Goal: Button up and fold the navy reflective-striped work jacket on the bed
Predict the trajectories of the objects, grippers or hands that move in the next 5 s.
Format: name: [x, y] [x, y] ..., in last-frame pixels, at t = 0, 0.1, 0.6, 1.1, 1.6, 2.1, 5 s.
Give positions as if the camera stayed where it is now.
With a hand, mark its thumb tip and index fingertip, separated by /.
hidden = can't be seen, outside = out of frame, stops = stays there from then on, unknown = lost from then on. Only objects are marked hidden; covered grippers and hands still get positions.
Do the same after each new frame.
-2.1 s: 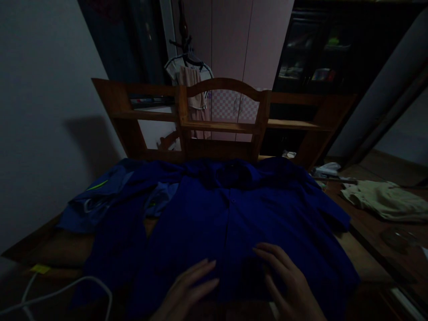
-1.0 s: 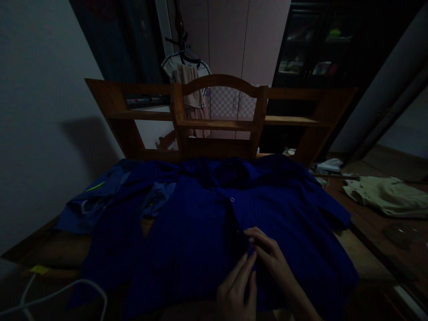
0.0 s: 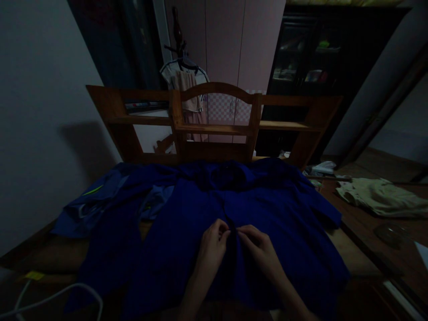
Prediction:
left hand: [227, 230]/[229, 231] [229, 228]/[232, 229] [228, 226]/[229, 230] [227, 226]/[226, 227] [227, 228]/[226, 226] [228, 228]/[225, 225] [214, 279]/[214, 285]
right hand: [244, 232]/[237, 228] [243, 229]/[237, 226] [235, 230]/[235, 231] [234, 234]/[235, 232] [235, 235]/[235, 233] [237, 230]/[237, 230] [249, 272]/[250, 265]

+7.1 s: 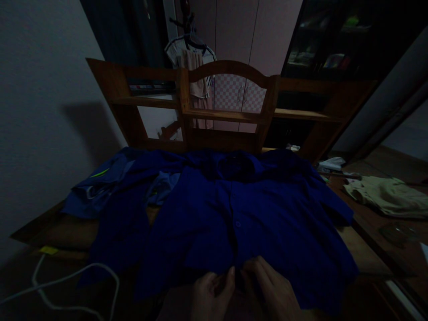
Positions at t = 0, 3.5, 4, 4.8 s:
navy reflective-striped work jacket: [237, 219] [248, 234] [240, 226] [242, 216]
left hand: [238, 270]/[234, 289] [221, 228]/[222, 220] [226, 176]/[220, 173] [223, 171]/[226, 167]
right hand: [251, 278]/[244, 275] [317, 261]/[307, 245] [256, 178]/[262, 175] [280, 165]/[275, 163]

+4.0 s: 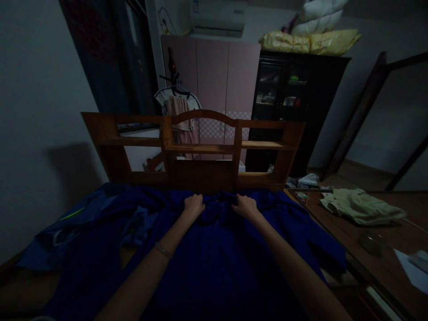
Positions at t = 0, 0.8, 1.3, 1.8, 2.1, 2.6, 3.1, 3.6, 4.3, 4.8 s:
navy reflective-striped work jacket: [221, 254] [221, 243] [224, 244] [216, 247] [216, 247] [217, 246] [217, 246] [218, 245] [219, 247] [221, 249]
left hand: [206, 203]/[201, 200] [203, 199]/[206, 194] [217, 203]/[216, 196] [203, 193]/[204, 192] [195, 189]/[198, 192] [188, 203]/[190, 199] unknown
right hand: [232, 202]/[238, 198] [250, 189]/[248, 187] [246, 190]/[245, 197] [232, 199]/[235, 206] [234, 196]/[234, 196] [248, 188]/[246, 188] [250, 187]/[250, 188] [250, 189]/[249, 189] [253, 198]/[253, 196] [252, 200]/[252, 201]

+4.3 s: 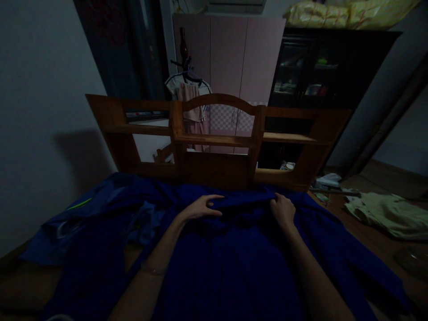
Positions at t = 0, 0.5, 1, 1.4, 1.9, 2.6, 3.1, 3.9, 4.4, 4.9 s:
navy reflective-striped work jacket: [234, 257] [235, 258] [234, 258] [233, 258] [233, 253] [234, 223] [234, 225] [236, 237] [238, 240] [238, 242]
left hand: [222, 215]/[224, 199] [228, 207]/[227, 210] [230, 207]/[229, 207] [223, 196]/[224, 196] [215, 187]/[212, 178] [229, 171]/[226, 154] [233, 199]/[237, 187] [235, 206]/[238, 197] stops
right hand: [273, 201]/[272, 198] [271, 202]/[270, 203] [272, 201]/[270, 203] [269, 200]/[268, 201] [264, 195]/[264, 195] [251, 177]/[258, 173] [242, 191]/[239, 180] [376, 282]/[366, 252] unknown

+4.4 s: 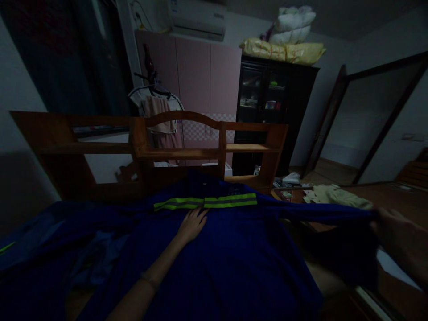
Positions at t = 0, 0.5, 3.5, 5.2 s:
navy reflective-striped work jacket: [211, 251] [210, 253] [200, 257] [200, 256]
left hand: [206, 218]/[210, 209] [207, 218]/[209, 210] [161, 211]/[160, 205] unknown

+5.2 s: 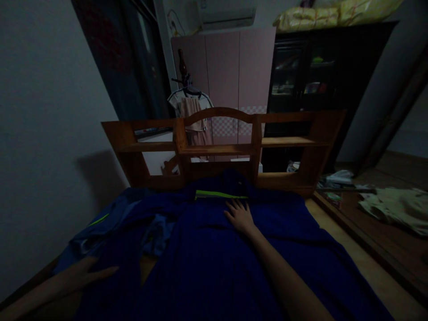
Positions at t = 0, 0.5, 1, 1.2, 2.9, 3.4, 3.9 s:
right hand: [226, 211]/[227, 202] [227, 212]/[227, 203] [281, 198]/[265, 200] [281, 199]/[276, 200] [298, 221]/[303, 226] unknown

